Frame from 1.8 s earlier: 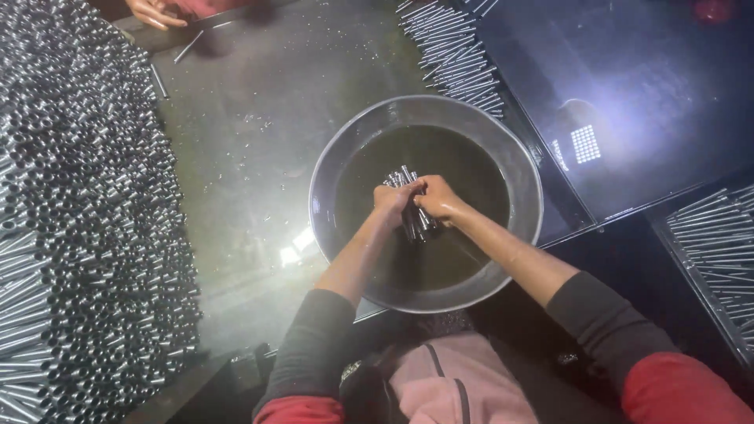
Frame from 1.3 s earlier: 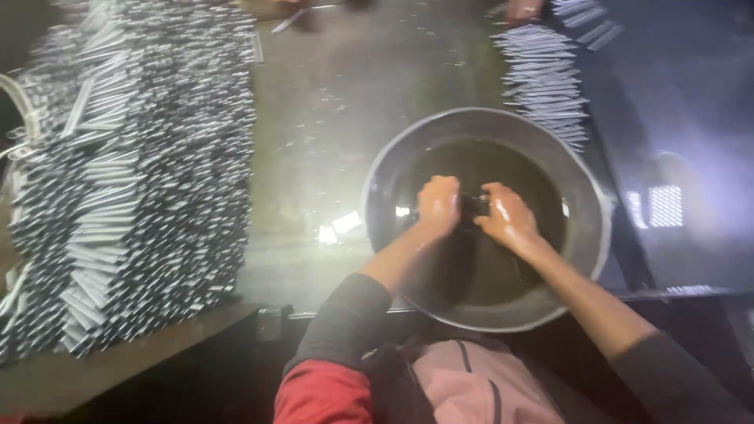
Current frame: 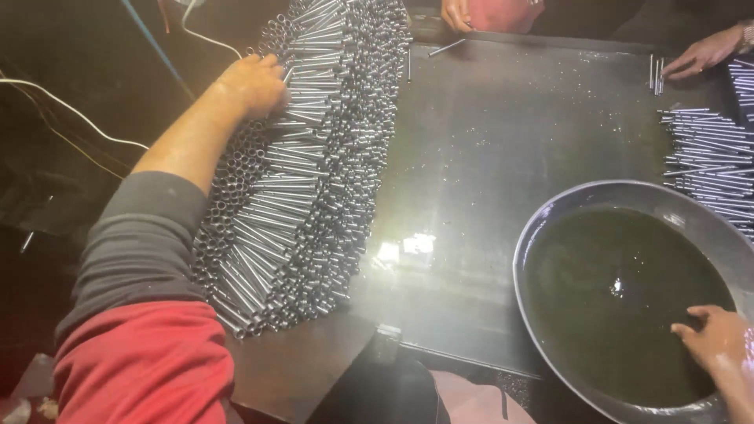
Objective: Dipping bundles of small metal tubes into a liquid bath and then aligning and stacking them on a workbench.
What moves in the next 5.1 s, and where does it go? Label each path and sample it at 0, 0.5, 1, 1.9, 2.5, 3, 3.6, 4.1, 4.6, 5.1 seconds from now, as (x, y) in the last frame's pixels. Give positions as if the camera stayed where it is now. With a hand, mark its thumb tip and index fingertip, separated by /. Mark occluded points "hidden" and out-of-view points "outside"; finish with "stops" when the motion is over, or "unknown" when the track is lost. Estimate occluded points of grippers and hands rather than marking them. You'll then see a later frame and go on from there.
bundle of metal tubes: hidden hidden hidden (337, 49) (332, 46) (336, 49) (323, 27) outside (487, 97) (575, 283)
left hand: (277, 105)/(274, 108) (274, 94)/(283, 90) (336, 86)/(321, 11) (348, 91)/(339, 10) (345, 79)/(332, 9) (338, 78)/(337, 24) (330, 49)/(330, 14) (320, 11)/outside (509, 104)/(483, 70) (611, 275)/(575, 272)
right hand: (672, 324)/(689, 309) (673, 319)/(676, 310) (660, 308)/(664, 298) (630, 314)/(634, 302) (614, 308)/(618, 296) (637, 321)/(639, 310) (660, 305)/(663, 290) (652, 300)/(657, 288) (662, 275)/(668, 243) (588, 282)/(589, 267)

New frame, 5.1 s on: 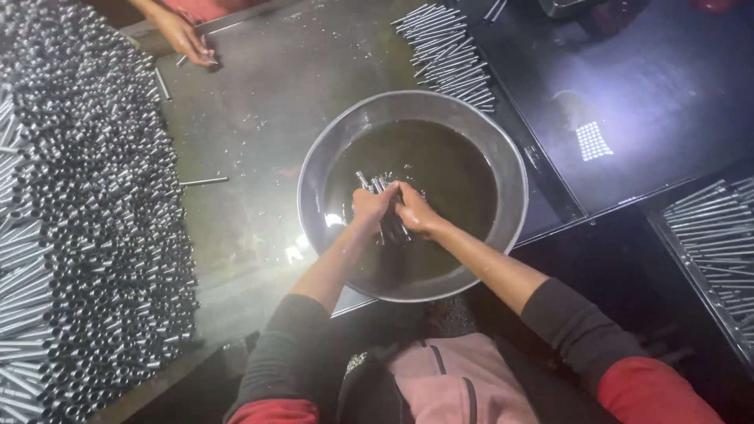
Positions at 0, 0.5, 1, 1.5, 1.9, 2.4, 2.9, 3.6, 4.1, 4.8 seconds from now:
bundle of metal tubes: (384, 207) (391, 194) hidden hidden hidden hidden hidden hidden hidden hidden
single metal tube: (204, 181) (204, 181) (204, 181) (181, 189) (201, 146) hidden hidden hidden hidden hidden
bundle of metal tubes: hidden hidden hidden hidden hidden hidden hidden hidden (0, 199) (30, 190)
left hand: (397, 186)/(379, 198) (379, 197)/(374, 201) (352, 179)/(365, 177) (195, 182)/(195, 183) (208, 167)/(213, 171) outside/(1, 160) outside outside (40, 238)/(4, 156) (59, 219)/(27, 170)
right hand: (395, 200)/(392, 187) (403, 210)/(396, 175) (413, 186)/(416, 186) (455, 195)/(456, 179) (438, 192)/(438, 179) (441, 199)/(441, 189) (437, 203)/(437, 195) (437, 204)/(434, 196) (457, 217)/(454, 209) (456, 216)/(454, 205)

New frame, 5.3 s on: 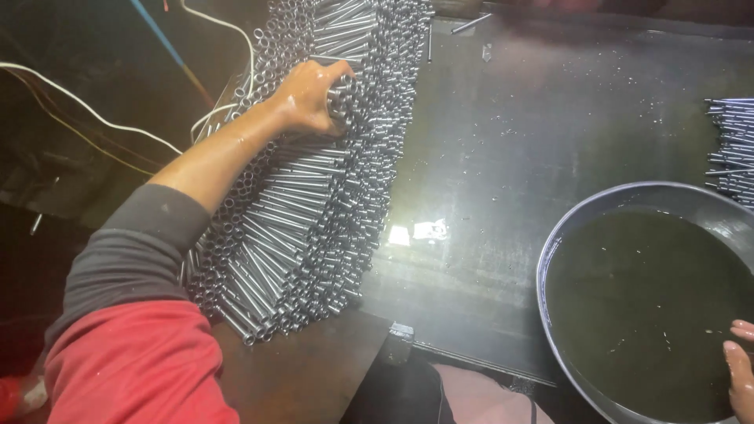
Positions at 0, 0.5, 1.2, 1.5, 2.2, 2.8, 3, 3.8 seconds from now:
bundle of metal tubes: (339, 100) (328, 87) (634, 223) (605, 285) (588, 286) hidden hidden hidden
left hand: (336, 129)/(350, 77) (333, 103)/(333, 82) (669, 221)/(641, 212) (648, 281)/(596, 268) (586, 288)/(564, 266) (633, 298)/(632, 300) (626, 284)/(651, 303) (336, 134)/(340, 116)
right hand: (730, 342)/(732, 329) outside (683, 305)/(679, 259) (613, 306)/(608, 287) (605, 305)/(611, 294) (644, 314)/(639, 288) (670, 297)/(658, 303) (706, 318)/(707, 302)

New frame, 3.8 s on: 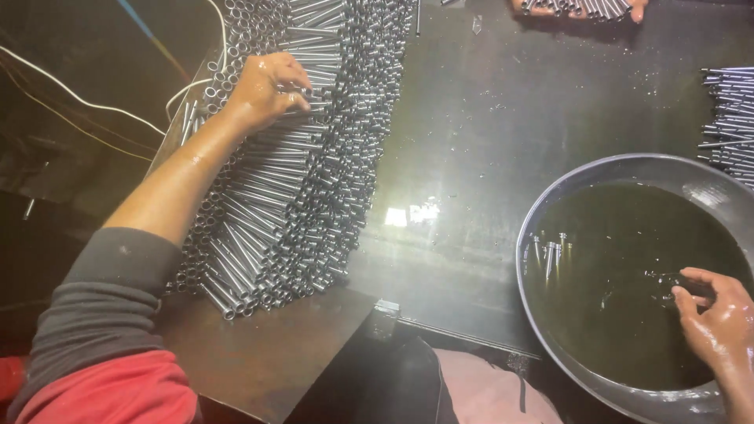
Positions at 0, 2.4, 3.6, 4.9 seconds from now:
bundle of metal tubes: hidden (374, 47) (701, 266) hidden
left hand: (311, 107)/(314, 88) (448, 95)/(447, 51) (660, 272)/(666, 274) (286, 191)/(302, 101)
right hand: (682, 290)/(683, 274) (672, 269)/(688, 241) (701, 297)/(712, 239) unknown

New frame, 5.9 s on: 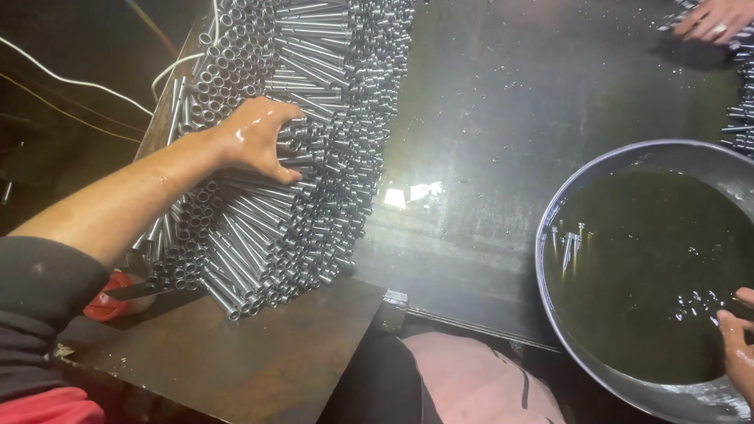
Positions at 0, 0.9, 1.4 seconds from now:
bundle of metal tubes: (295, 144) (532, 231) (664, 279)
right hand: (726, 312)/(737, 292) outside (669, 272)/(666, 271)

